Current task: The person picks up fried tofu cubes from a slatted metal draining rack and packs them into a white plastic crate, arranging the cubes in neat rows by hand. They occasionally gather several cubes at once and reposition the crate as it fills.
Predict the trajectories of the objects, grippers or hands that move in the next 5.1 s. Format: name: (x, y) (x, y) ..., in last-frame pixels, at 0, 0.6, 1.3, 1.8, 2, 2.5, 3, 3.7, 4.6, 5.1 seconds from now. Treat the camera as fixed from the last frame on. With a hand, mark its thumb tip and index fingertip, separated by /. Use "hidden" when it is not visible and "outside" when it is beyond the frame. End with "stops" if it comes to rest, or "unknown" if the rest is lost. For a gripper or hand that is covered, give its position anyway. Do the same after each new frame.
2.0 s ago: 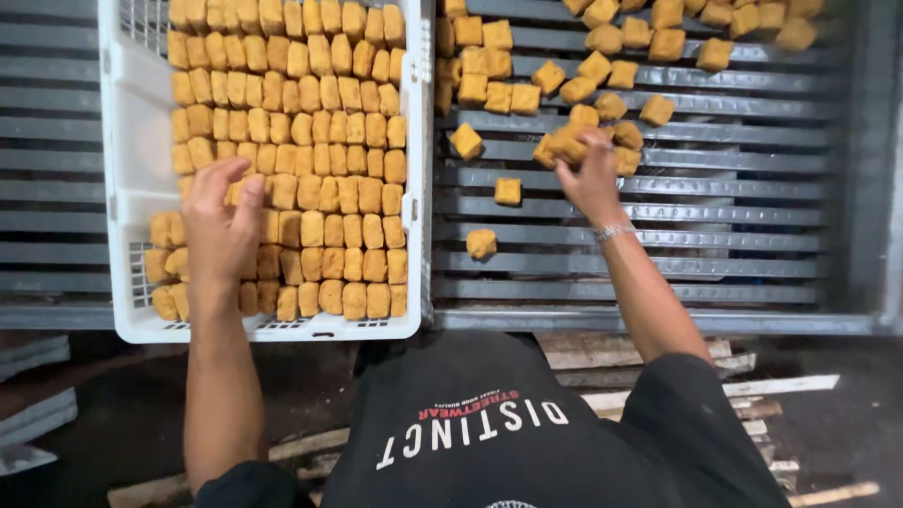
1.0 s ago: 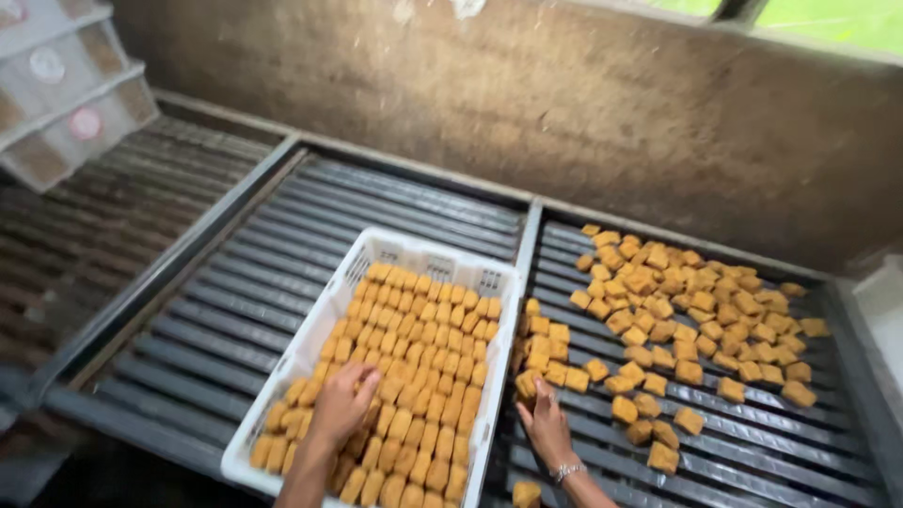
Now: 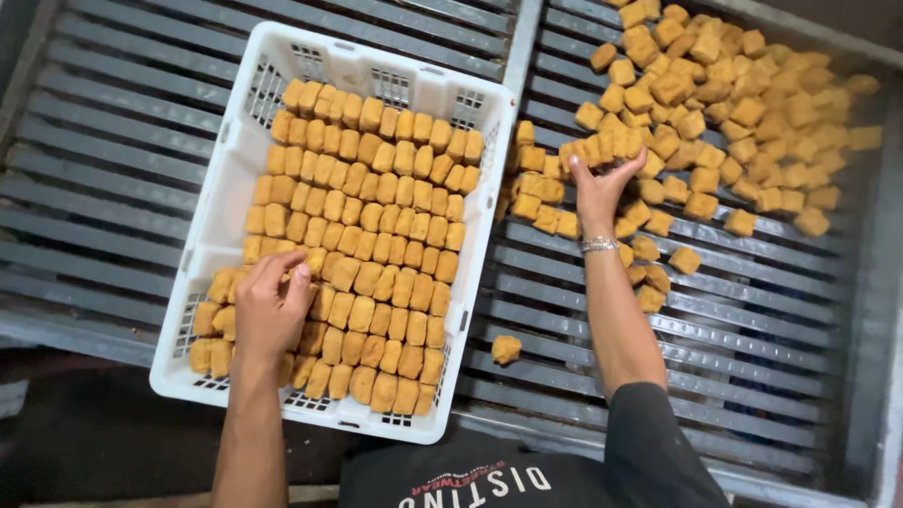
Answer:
white plastic crate: (346, 226) (346, 226) (346, 226) (346, 226) (346, 226) (346, 226) (346, 226) (382, 218) (339, 229) (312, 232)
handful of fried tofu cubes: (604, 147) (326, 174) (320, 203) (329, 186) hidden hidden hidden hidden hidden hidden
pile of fried tofu cubes: (734, 113) (734, 113) (734, 113) (734, 113) (734, 113) (734, 113) (734, 113) (777, 88) (806, 100) (772, 151)
left hand: (303, 268)/(302, 257) (274, 153)/(255, 123) (306, 167)/(304, 186) (314, 177)/(308, 191) (310, 191)/(297, 206) (316, 193)/(290, 177) (385, 180)/(345, 152) (506, 178)/(473, 137) (495, 190)/(462, 165) (484, 192)/(453, 186)
right hand: (573, 157)/(644, 136) (327, 227)/(332, 141) (321, 234)/(320, 208) (579, 69)/(584, 57) (591, 157)/(608, 145) (609, 193)/(616, 189) (628, 113)/(660, 99) (626, 51)/(647, 24) (703, 82)/(724, 83) (649, 170)/(672, 125)

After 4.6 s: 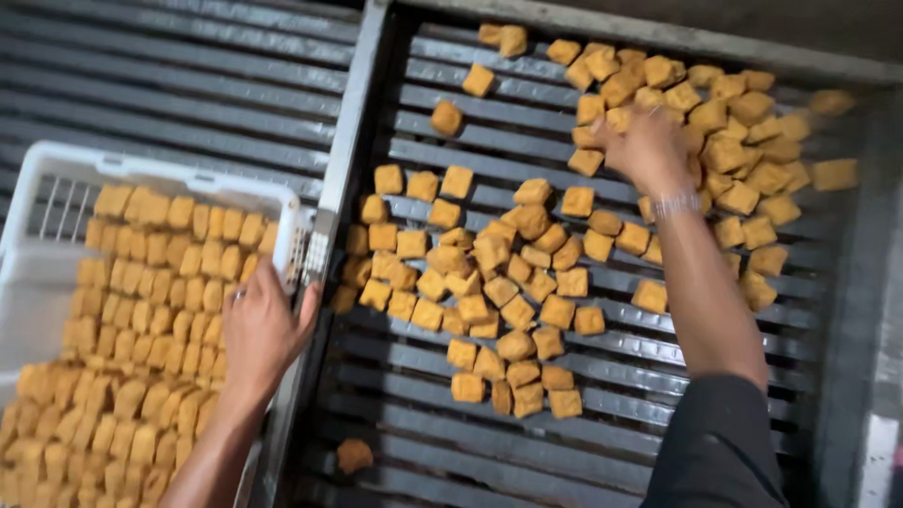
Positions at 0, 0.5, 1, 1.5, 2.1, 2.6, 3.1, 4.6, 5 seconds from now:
white plastic crate: (134, 346) (135, 339) (159, 322) (159, 322) (159, 322) (159, 322) (159, 322) (162, 338) (156, 339)
pile of fried tofu cubes: (684, 155) (625, 234) (513, 227) (551, 227) (475, 286) stops
handful of fried tofu cubes: hidden hidden hidden hidden hidden (515, 440) (524, 425) (563, 300) (589, 306)
left hand: (316, 285)/(273, 262) (311, 285)/(277, 280) (318, 256)/(284, 242) (324, 249)/(295, 237) (315, 260)/(293, 244) (298, 396)/(266, 352) (306, 406)/(279, 361) (300, 430)/(285, 389) (309, 436)/(291, 392)
right hand: (594, 123)/(631, 117) (537, 230)/(567, 174) (553, 161)/(580, 129) (570, 210)/(607, 164) (425, 367)/(442, 331) (538, 462)/(538, 450) (518, 443)/(529, 429) (532, 302)/(592, 310) (546, 308)/(648, 310)

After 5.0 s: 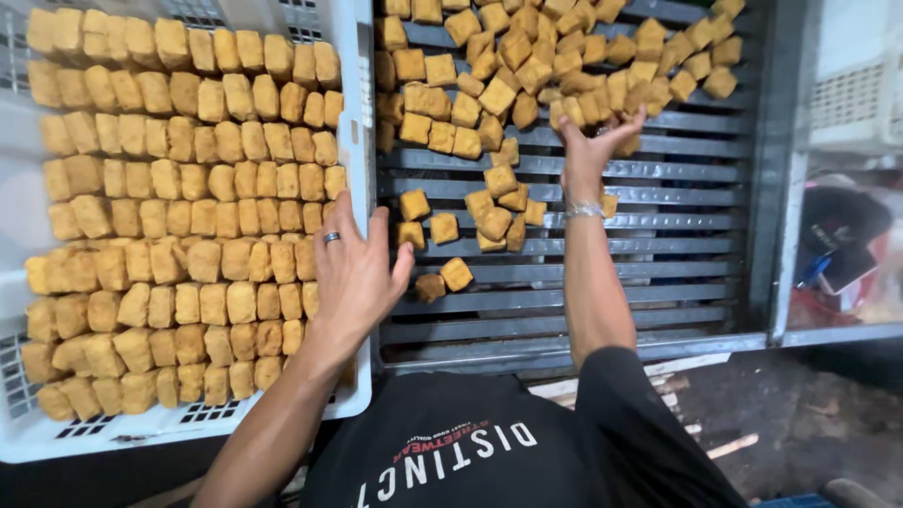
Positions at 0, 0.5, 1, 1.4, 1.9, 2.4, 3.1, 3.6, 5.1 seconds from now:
handful of fried tofu cubes: (600, 104) (295, 117) (293, 177) (279, 179) (276, 219) hidden hidden hidden hidden
handful of fried tofu cubes: hidden hidden hidden hidden hidden (618, 183) (630, 139) (628, 115) outside
left hand: (408, 245)/(382, 207) (204, 151)/(184, 129) (261, 166)/(250, 182) (247, 200)/(246, 185) (231, 217)/(218, 208) (229, 228)/(192, 202) (226, 241)/(186, 208) (229, 246)/(189, 212) (223, 227)/(216, 218)
right hand: (564, 115)/(647, 95) (331, 171)/(276, 78) (320, 213)/(286, 165) (303, 205)/(298, 176) (511, 121)/(507, 99) (606, 187)/(629, 178) (611, 145)/(647, 129) (603, 124)/(651, 102) (526, 52)/outside

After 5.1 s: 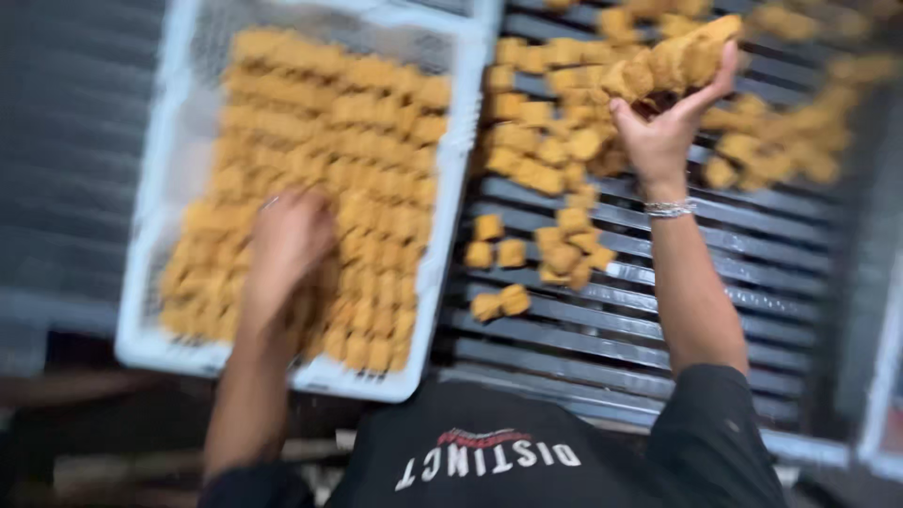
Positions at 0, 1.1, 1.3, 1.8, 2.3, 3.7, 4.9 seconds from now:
handful of fried tofu cubes: (672, 62) (280, 161) (279, 169) hidden hidden hidden hidden
handful of fried tofu cubes: hidden hidden hidden hidden (609, 258) (646, 230) (611, 184)
left hand: (326, 217)/(323, 208) (250, 145)/(244, 143) (251, 166)/(254, 154) (250, 163)/(246, 163) (173, 222)/(169, 204) (173, 211)/(171, 204) (166, 230)/(168, 221)
right hand: (619, 110)/(724, 58) (305, 172)/(297, 154) (301, 184)/(284, 159) (521, 205)/(512, 192) (601, 276)/(612, 244) (634, 235)/(663, 226) (591, 211)/(626, 175)

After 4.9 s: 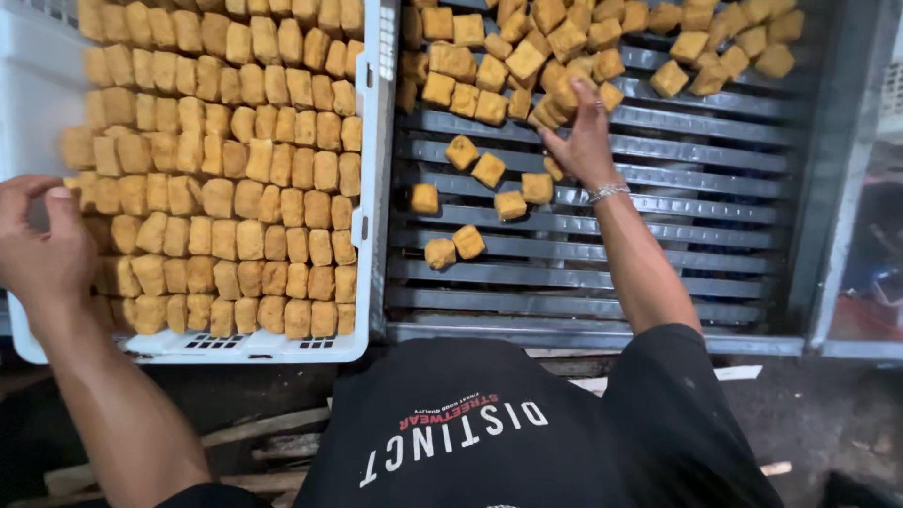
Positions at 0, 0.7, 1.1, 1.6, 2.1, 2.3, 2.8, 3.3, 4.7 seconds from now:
handful of fried tofu cubes: (562, 102) (582, 47) (293, 18) (291, 95) (287, 100) hidden hidden hidden hidden
handful of fried tofu cubes: hidden hidden hidden hidden hidden hidden (538, 194) (515, 207) (482, 195)
left hand: (58, 209)/(59, 199) (80, 179)/(77, 172) (180, 90)/(184, 94) (264, 64)/(256, 90) (262, 102)/(255, 97) (256, 111)/(256, 111) (238, 110)/(235, 104) (237, 113)/(228, 104) (249, 111)/(234, 88)
right hand: (544, 134)/(576, 88) (548, 95)/(633, 13) (336, 92)/(304, 13) (339, 117)/(323, 90) (304, 116)/(288, 80) (364, 80)/(342, 35) (545, 209)/(542, 180) (515, 229)/(520, 205) (470, 224)/(501, 185)

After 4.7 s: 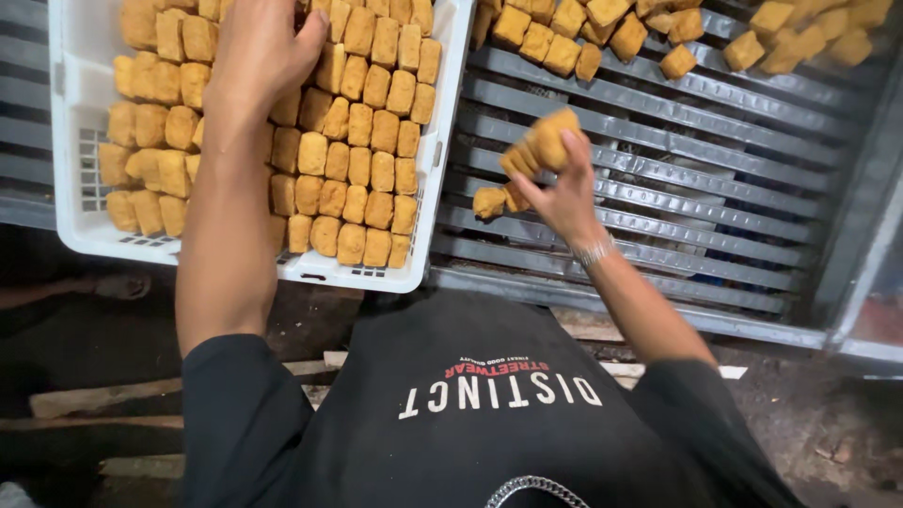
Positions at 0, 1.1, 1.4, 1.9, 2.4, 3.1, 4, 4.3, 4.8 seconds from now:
handful of fried tofu cubes: (539, 147) outside outside outside outside hidden hidden hidden hidden
handful of fried tofu cubes: hidden hidden hidden hidden (588, 77) (652, 198) (591, 145) (582, 107) (576, 39)
left hand: (318, 15)/outside outside outside outside outside (114, 31)/(132, 61) (88, 54)/(70, 29) (89, 67)/(76, 50) (111, 55)/(95, 35)
right hand: (516, 178)/(561, 138) outside (280, 7)/outside (259, 16)/outside (575, 77)/(595, 45) (635, 212)/(662, 191) (559, 156)/(605, 139) (550, 129)/(597, 98) (537, 77)/(613, 21)

